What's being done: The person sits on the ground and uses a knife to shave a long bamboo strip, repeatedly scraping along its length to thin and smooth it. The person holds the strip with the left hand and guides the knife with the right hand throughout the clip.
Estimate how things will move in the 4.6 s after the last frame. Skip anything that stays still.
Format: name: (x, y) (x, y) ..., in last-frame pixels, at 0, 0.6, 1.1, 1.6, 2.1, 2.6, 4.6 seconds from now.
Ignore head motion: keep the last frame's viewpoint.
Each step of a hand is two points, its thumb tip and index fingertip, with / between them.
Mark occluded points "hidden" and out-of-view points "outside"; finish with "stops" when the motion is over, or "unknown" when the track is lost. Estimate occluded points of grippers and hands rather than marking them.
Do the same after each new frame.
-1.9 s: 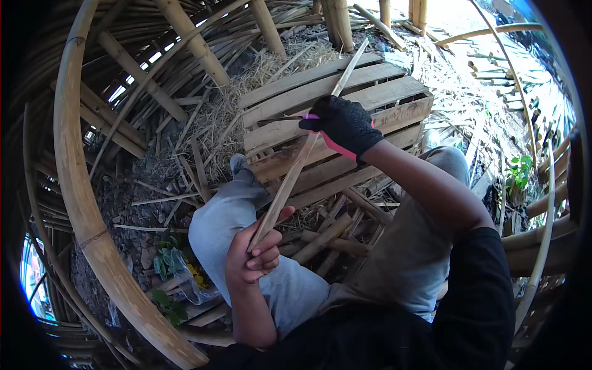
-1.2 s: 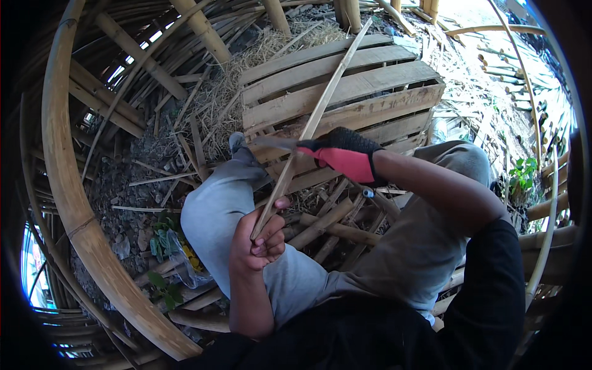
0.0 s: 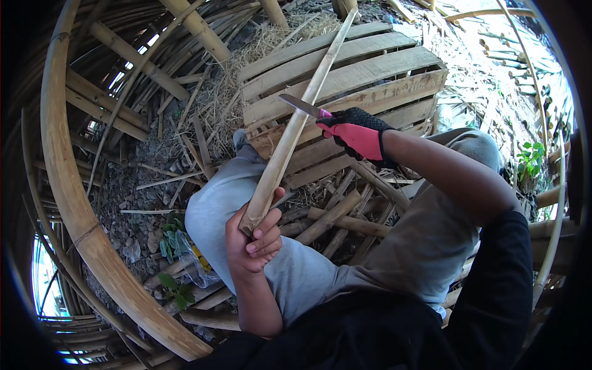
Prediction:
long thin bamboo strip: (298, 120) (286, 114) (300, 119) (299, 118) (315, 121) (310, 121) (306, 121)
knife with pink handle: (317, 112) (321, 106) (324, 97) (318, 97) (317, 100) (315, 101) (290, 161)
left hand: (254, 201)/(277, 193) (229, 203)/(256, 189) (254, 198)/(278, 195) (250, 199)/(266, 205) (283, 199)/(301, 196) (276, 194)/(295, 188) (280, 192)/(284, 205)
right hand: (318, 125)/(327, 140) (324, 118)/(332, 134) (326, 103)/(335, 124) (321, 105)/(330, 122) (325, 110)/(330, 124) (327, 114)/(329, 125) (299, 150)/(321, 173)

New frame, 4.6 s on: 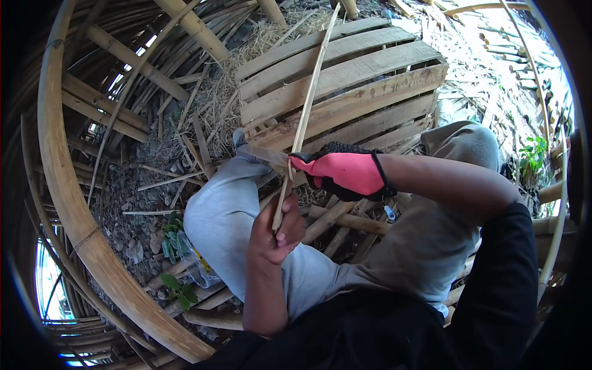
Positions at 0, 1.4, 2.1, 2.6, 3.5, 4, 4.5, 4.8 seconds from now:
long thin bamboo strip: (304, 118) (312, 118) (307, 121) (307, 113) (309, 113) (309, 114) (319, 120) (313, 140)
knife with pink handle: (288, 160) (297, 144) (302, 112) (344, 59) (337, 67) (334, 67) (323, 101) (310, 121)
left hand: (279, 191)/(283, 205) (285, 186)/(296, 205) (283, 186)/(292, 203) (279, 185)/(290, 204) (280, 184)/(292, 204) (281, 185)/(295, 203) (323, 195)/(339, 213) (286, 176)/(281, 172)
right hand: (297, 149)/(320, 172) (308, 169)/(304, 169) (324, 153)/(297, 148) (335, 72)/(341, 93) (331, 70)/(335, 92) (326, 75)/(329, 99) (308, 122)/(309, 133) (324, 160)/(308, 157)

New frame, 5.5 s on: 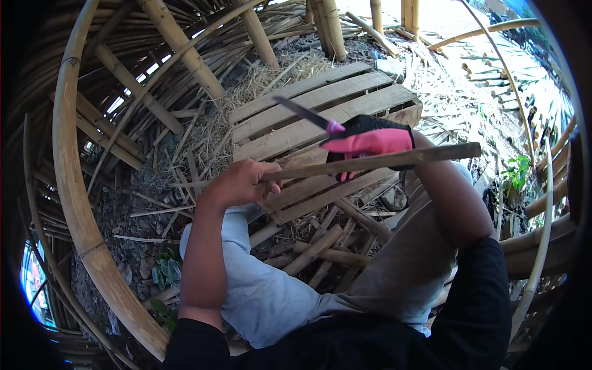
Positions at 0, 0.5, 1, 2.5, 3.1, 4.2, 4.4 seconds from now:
long thin bamboo strip: (319, 170) (260, 143) (265, 183) (265, 187) (260, 187) (254, 190) (253, 189)
knife with pink handle: (327, 125) (417, 52) (301, 158) (322, 129) (332, 116) (288, 155) (319, 122)
left hand: (275, 192)/(277, 178) (266, 143)/(262, 143) (276, 178)/(268, 188) (262, 196)/(252, 204) (260, 195)/(251, 204) (251, 196)/(243, 206) (249, 196)/(242, 206)
right hand: (351, 155)/(328, 152) (406, 64)/(403, 64) (303, 165)/(312, 164) (330, 130)/(326, 129) (338, 120)/(335, 118) (305, 142)/(318, 139) (325, 124)/(333, 122)

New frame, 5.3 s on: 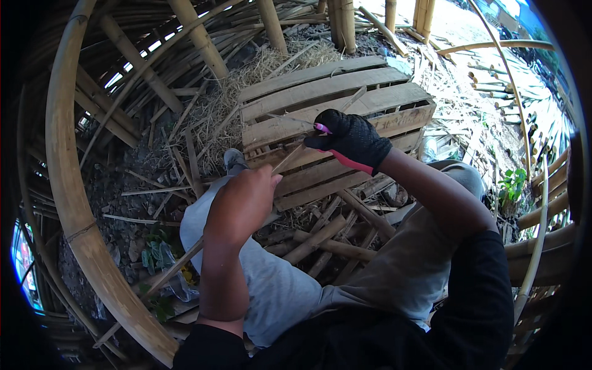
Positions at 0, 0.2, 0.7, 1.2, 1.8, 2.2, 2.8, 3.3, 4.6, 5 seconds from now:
long thin bamboo strip: (277, 169) (297, 159) (280, 168) (274, 135) (282, 140) (282, 192) (263, 220) (256, 221) (248, 214) (256, 188)
knife with pink handle: (314, 126) (333, 109) (414, 68) (452, 95) (441, 67) (354, 83) (285, 182) (279, 185) (291, 160) (285, 154)
left hand: (276, 179)/(264, 185) (290, 176)/(284, 167) (329, 215)/(324, 209) (325, 155)/(299, 115) (250, 218)/(246, 65) (108, 333)/(184, 315) (200, 356)/(218, 310) (199, 344)/(210, 310) (224, 334)/(222, 295) (214, 280)/(232, 251)
right hand: (310, 146)/(316, 132) (325, 127)/(333, 112) (408, 83)/(412, 81) (450, 106)/(445, 102) (437, 74)/(430, 71) (347, 91)/(350, 97) (306, 181)/(301, 170) (306, 175)/(296, 158) (305, 163)/(300, 155) (305, 172)/(288, 156)

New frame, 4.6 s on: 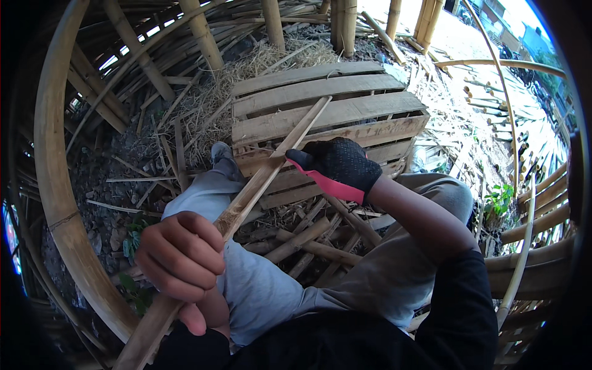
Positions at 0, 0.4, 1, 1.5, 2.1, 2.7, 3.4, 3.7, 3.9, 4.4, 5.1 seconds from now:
long thin bamboo strip: (236, 213) (246, 186) (247, 194) (240, 187) (275, 182) (236, 153) (221, 177) (229, 195) (240, 206) (232, 189) (225, 188)
knife with pink handle: (281, 158) (275, 152) (279, 156) (294, 132) (292, 139) (304, 109) (364, 64) (290, 124) (286, 223) (286, 223) (279, 217)
left hand: (207, 335)/(205, 295) (198, 280)/(216, 248) (206, 302)/(216, 261) (186, 276)/(209, 251) (223, 283)/(248, 254) (54, 227)/(116, 251) (87, 233)/(138, 271) (131, 269)/(173, 277) (160, 293)/(196, 279) (151, 239)/(188, 251) (160, 231)/(195, 249)
right hand: (295, 163)/(290, 154) (294, 172)/(278, 154) (294, 153)/(302, 152) (308, 143)/(302, 140) (308, 148)/(308, 144) (328, 122)/(334, 129) (374, 83)/(364, 99) (309, 131)/(301, 121) (289, 150)/(277, 138) (299, 186)/(317, 187) (278, 232)/(283, 221)

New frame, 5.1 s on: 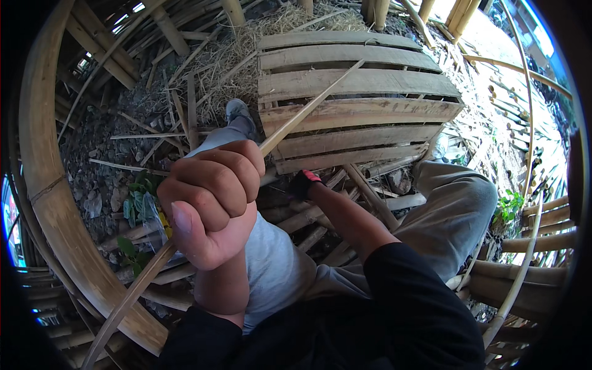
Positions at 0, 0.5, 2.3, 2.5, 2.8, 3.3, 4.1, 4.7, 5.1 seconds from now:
knife with pink handle: (298, 187) (292, 182) (396, 85) (401, 89) stops
left hand: (169, 210)/(213, 228) (167, 203)/(209, 224) (172, 201)/(199, 220) unknown
right hand: (290, 201)/(296, 190) (297, 190)/(300, 177) (386, 97)/(385, 91) (389, 80)/(393, 81) (384, 76)/(393, 65) (373, 100)/(379, 82) (397, 65)/(388, 57) (396, 56)/(380, 61) (385, 70)/(379, 68)

